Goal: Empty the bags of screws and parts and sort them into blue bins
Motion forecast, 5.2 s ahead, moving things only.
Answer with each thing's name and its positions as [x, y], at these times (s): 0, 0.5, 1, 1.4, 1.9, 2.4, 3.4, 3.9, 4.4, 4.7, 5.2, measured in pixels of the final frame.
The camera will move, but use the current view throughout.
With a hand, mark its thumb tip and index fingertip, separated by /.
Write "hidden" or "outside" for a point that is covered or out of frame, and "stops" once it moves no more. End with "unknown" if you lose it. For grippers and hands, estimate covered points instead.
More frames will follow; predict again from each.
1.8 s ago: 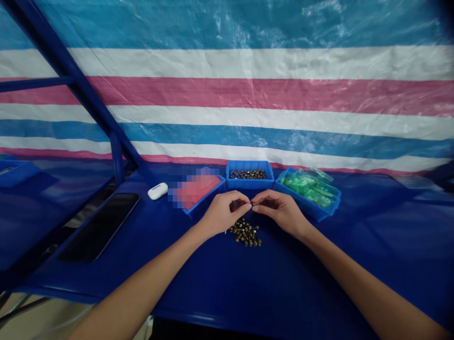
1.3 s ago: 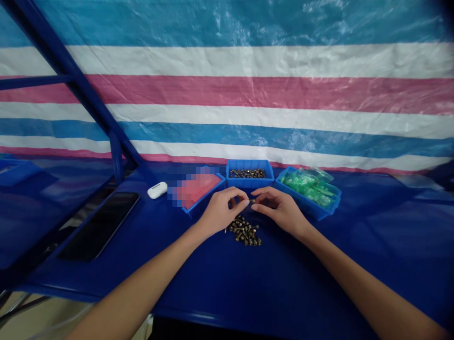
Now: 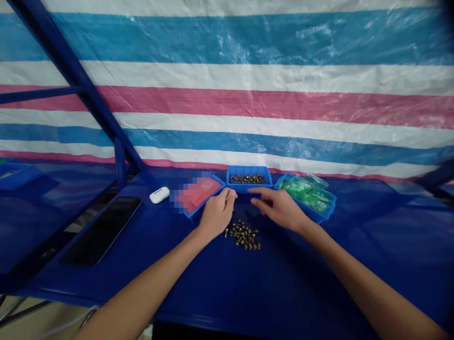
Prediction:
small metal screw: hidden [250, 213] [250, 209] [249, 207] [254, 190] hidden hidden hidden hidden hidden hidden
left hand: [233, 192]/[237, 198] [244, 202]/[246, 207] [249, 209]/[249, 211] [247, 204]/[244, 214] [238, 194]/[240, 205] [235, 194]/[238, 204] [248, 205]/[249, 209] [249, 206]/[248, 218] [239, 196]/[241, 208] [236, 195]/[238, 208] [240, 198]/[239, 209]
right hand: [254, 200]/[249, 190] [254, 217]/[251, 215] [254, 215]/[250, 203] [252, 215]/[248, 205] [256, 193]/[254, 188] [254, 239]/[252, 236] [255, 212]/[255, 204] [254, 214]/[251, 210] [258, 195]/[255, 189] [249, 227]/[246, 227] [251, 228]/[246, 227]

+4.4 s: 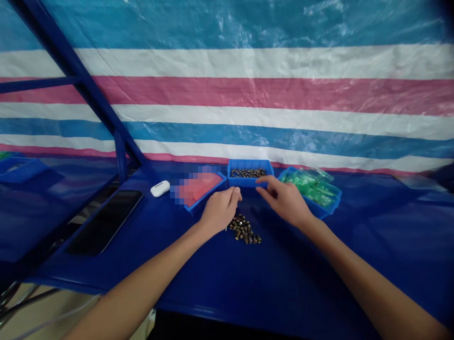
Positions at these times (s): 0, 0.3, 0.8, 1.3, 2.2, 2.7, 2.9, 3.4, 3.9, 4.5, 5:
small metal screw: hidden hidden hidden hidden hidden hidden hidden [249, 200] [250, 201] [250, 170] hidden
left hand: [239, 189]/[242, 202] [237, 188]/[238, 202] [240, 192]/[240, 203] [250, 203]/[252, 204] [247, 205]/[250, 204] [233, 187]/[234, 183] [235, 190]/[235, 185] [241, 193]/[247, 202] [248, 199]/[247, 208] [234, 184]/[240, 200] [230, 183]/[233, 200]
right hand: [259, 189]/[256, 182] [250, 221]/[247, 220] [251, 221]/[246, 221] [256, 204]/[253, 203] [254, 208]/[250, 206] [247, 202]/[242, 193] [243, 217]/[240, 213] [251, 204]/[251, 201] [250, 204]/[250, 204] [253, 178]/[252, 173] [237, 218]/[231, 218]

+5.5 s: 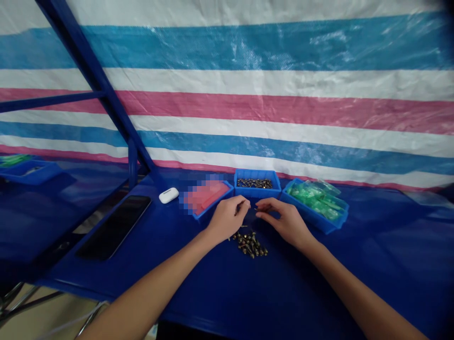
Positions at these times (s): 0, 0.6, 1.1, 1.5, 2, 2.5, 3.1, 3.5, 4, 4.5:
small metal screw: [256, 209] [257, 208] [256, 199] hidden hidden hidden hidden hidden hidden hidden
small metal screw: hidden hidden hidden hidden [249, 217] [258, 211] [255, 210] [258, 185] hidden hidden
left hand: [249, 202]/[250, 212] [255, 209]/[256, 213] [247, 197]/[249, 206] [240, 193]/[245, 206] [248, 200]/[249, 210] [256, 214]/[259, 211] [254, 208]/[254, 215] [249, 201]/[249, 206] [239, 198]/[246, 206] [245, 201]/[249, 208]
right hand: [258, 214]/[256, 208] [259, 215]/[256, 205] [262, 201]/[259, 196] [246, 224]/[247, 225] [253, 219]/[249, 219] [259, 211]/[258, 203] [257, 212]/[255, 213] [261, 193]/[259, 186] [232, 262]/[224, 242] [246, 227]/[233, 219]

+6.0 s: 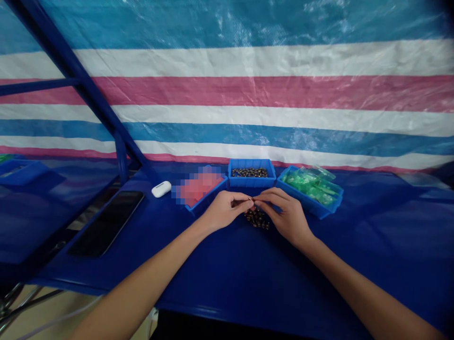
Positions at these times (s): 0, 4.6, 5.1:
left hand: [254, 204]/[257, 206] [255, 208]/[245, 218] [255, 208]/[245, 218]

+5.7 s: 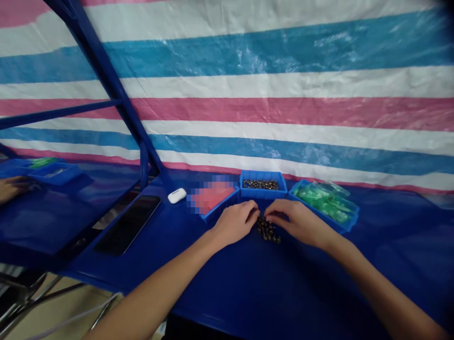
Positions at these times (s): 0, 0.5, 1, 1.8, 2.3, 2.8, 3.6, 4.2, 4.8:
small metal screw: hidden hidden [270, 216] [267, 181] hidden hidden hidden hidden hidden
left hand: [259, 212]/[258, 213] [257, 211]/[256, 213] [258, 213]/[259, 216] [254, 203]/[255, 207] [252, 205]/[254, 208] [263, 213]/[264, 217] [250, 199]/[253, 209] [260, 208]/[261, 213] [264, 215]/[265, 217]
right hand: [271, 216]/[266, 219] [275, 227]/[272, 224] [274, 220]/[271, 218] [270, 186]/[269, 177] [273, 219]/[270, 217] [268, 217]/[263, 214] [269, 218]/[263, 217] [271, 216]/[267, 214] [269, 220]/[264, 217]

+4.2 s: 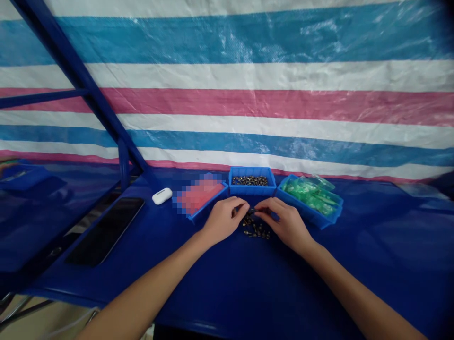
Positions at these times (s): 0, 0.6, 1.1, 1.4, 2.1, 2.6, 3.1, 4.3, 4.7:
left hand: [248, 207]/[249, 212] [252, 214]/[253, 215] [242, 206]/[243, 210] [242, 207]/[243, 209] [248, 212]/[249, 212] [249, 216]/[251, 215] [240, 204]/[244, 203] [249, 213]/[252, 212] [249, 210]/[250, 212]
right hand: [259, 214]/[255, 212] [256, 218]/[252, 215] [257, 205]/[252, 198] [254, 216]/[249, 216] [253, 210]/[250, 210] [253, 216]/[251, 218] [259, 205]/[256, 199] [256, 213]/[251, 199] [253, 216]/[250, 217]

